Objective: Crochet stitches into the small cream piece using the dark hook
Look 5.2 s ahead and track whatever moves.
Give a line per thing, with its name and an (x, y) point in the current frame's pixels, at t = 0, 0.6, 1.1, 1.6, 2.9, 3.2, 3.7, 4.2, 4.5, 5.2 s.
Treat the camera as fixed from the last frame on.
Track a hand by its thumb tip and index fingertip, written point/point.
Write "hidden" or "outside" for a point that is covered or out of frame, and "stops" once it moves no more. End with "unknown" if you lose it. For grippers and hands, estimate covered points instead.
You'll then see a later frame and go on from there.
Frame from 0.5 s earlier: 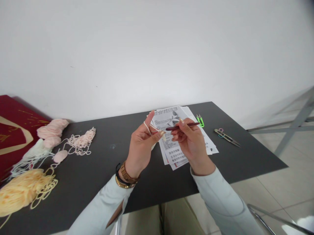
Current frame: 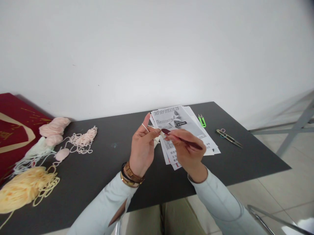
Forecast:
dark red crochet hook: (178, 138) (178, 132) (178, 134) (179, 130) (183, 130) (184, 129) (185, 128) (186, 127) (186, 128) (179, 127)
left hand: (160, 129)/(151, 114) (161, 128)/(149, 110) (159, 130)/(154, 112) (156, 129)/(151, 110) (157, 129)/(150, 108) (158, 132)/(151, 108) (159, 135)/(154, 110) (159, 135)/(154, 110) (159, 135)/(154, 110) (164, 132)/(157, 114)
right hand: (170, 136)/(171, 135) (172, 130)/(172, 127) (173, 133)/(173, 129) (181, 127)/(178, 126) (186, 127)/(183, 126) (187, 126)/(183, 126) (189, 123)/(183, 125) (188, 122)/(184, 124) (188, 123)/(184, 125) (180, 120)/(175, 123)

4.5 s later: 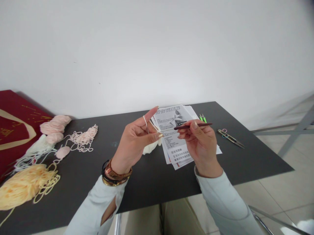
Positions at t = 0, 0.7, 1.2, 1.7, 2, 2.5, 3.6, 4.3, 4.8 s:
dark red crochet hook: (189, 127) (181, 126) (178, 142) (185, 128) (188, 127) (190, 126) (182, 124) (179, 128) (183, 129)
small cream crochet piece: (160, 135) (165, 131) (163, 131) (162, 129) (160, 129) (159, 131) (163, 134) (169, 135) (169, 136)
left hand: (162, 134)/(157, 108) (166, 131)/(160, 113) (163, 127)/(158, 115) (162, 128)/(158, 110) (161, 128)/(157, 109) (161, 129)/(157, 109) (165, 134)/(164, 117) (172, 133)/(169, 119) (174, 138)/(175, 121)
right hand: (192, 122)/(187, 124) (183, 119)/(178, 122) (169, 140)/(168, 135) (185, 125)/(181, 123) (190, 123)/(185, 122) (192, 122)/(186, 122) (183, 118)/(180, 122) (174, 123)/(171, 125) (170, 128)/(168, 130)

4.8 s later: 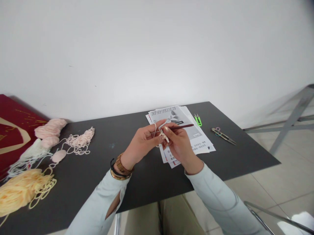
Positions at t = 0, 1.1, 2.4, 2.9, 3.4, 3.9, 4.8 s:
dark red crochet hook: (176, 128) (177, 129) (173, 132) (170, 130) (177, 128) (172, 140) (175, 132)
small cream crochet piece: (163, 135) (162, 137) (153, 143) (153, 134) (153, 130) (145, 130) (148, 144)
left hand: (168, 137)/(169, 121) (159, 138)/(166, 120) (148, 139)/(161, 124) (148, 137)/(159, 115) (152, 132)/(152, 106) (141, 131)/(148, 109) (139, 144)/(155, 125)
right hand: (164, 128)/(162, 130) (168, 129)/(166, 132) (167, 131)/(166, 134) (171, 126)/(166, 127) (174, 126)/(172, 123) (165, 140)/(164, 135) (178, 128)/(170, 132)

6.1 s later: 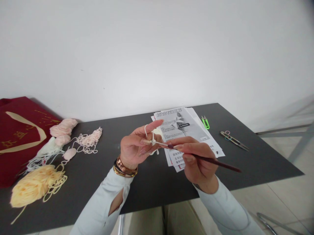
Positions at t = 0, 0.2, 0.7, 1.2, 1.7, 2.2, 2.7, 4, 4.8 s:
dark red crochet hook: (194, 155) (194, 155) (177, 166) (175, 160) (191, 146) (186, 134) (176, 133) (178, 133) (180, 129)
small cream crochet piece: (154, 142) (154, 141) (153, 139) (154, 132) (154, 136) (155, 140) (160, 146) (167, 143) (161, 133)
left hand: (147, 142)/(162, 122) (148, 141)/(161, 120) (149, 140)/(160, 117) (155, 134)/(154, 113) (149, 136)/(154, 119) (149, 139)/(154, 130) (137, 143)/(146, 159) (173, 152)/(179, 127) (166, 135)/(164, 120)
right hand: (184, 155)/(180, 148) (182, 155)/(178, 148) (166, 163)/(159, 161) (170, 156)/(160, 150) (184, 145)/(181, 140) (187, 129)/(180, 131) (177, 127)/(176, 133) (177, 129)/(179, 132) (180, 125)/(181, 129)

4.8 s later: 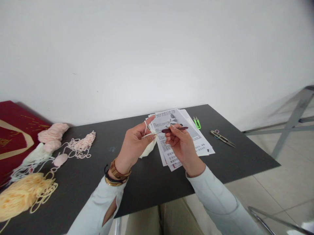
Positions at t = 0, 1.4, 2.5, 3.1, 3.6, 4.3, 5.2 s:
dark red crochet hook: (172, 130) (172, 131) (174, 135) (178, 135) (180, 135) (177, 132) (173, 130)
small cream crochet piece: (154, 134) (158, 134) (151, 138) (151, 140) (151, 145) (153, 145) (157, 136)
left hand: (158, 136)/(157, 122) (160, 133)/(152, 118) (153, 136)/(152, 118) (154, 139)/(154, 119) (155, 145)/(157, 126) (155, 145)/(150, 147) (161, 136)/(160, 125)
right hand: (171, 126)/(172, 129) (170, 128)/(170, 130) (173, 135)/(172, 131) (177, 134)/(177, 132) (180, 134)/(178, 134) (178, 128)/(176, 131) (172, 126)/(171, 130)

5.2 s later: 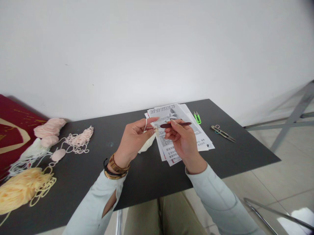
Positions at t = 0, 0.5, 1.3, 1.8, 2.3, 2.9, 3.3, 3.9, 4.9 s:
dark red crochet hook: (173, 125) (171, 125) (172, 132) (176, 128) (179, 128) (182, 129) stops
small cream crochet piece: (156, 131) (158, 131) (154, 130) (153, 134) (150, 136) (150, 139) (149, 145) (148, 149) (148, 152)
left hand: (160, 130)/(160, 119) (161, 130)/(157, 114) (154, 129)/(154, 113) (154, 134)/(154, 110) (151, 137)/(152, 110) (151, 141)/(153, 112) (152, 145)/(156, 117) (152, 148)/(158, 120) (150, 152)/(161, 123)
right hand: (172, 120)/(171, 124) (170, 121)/(169, 124) (165, 132)/(164, 129) (176, 127)/(173, 125) (179, 127)/(177, 126) (182, 129)/(180, 129) stops

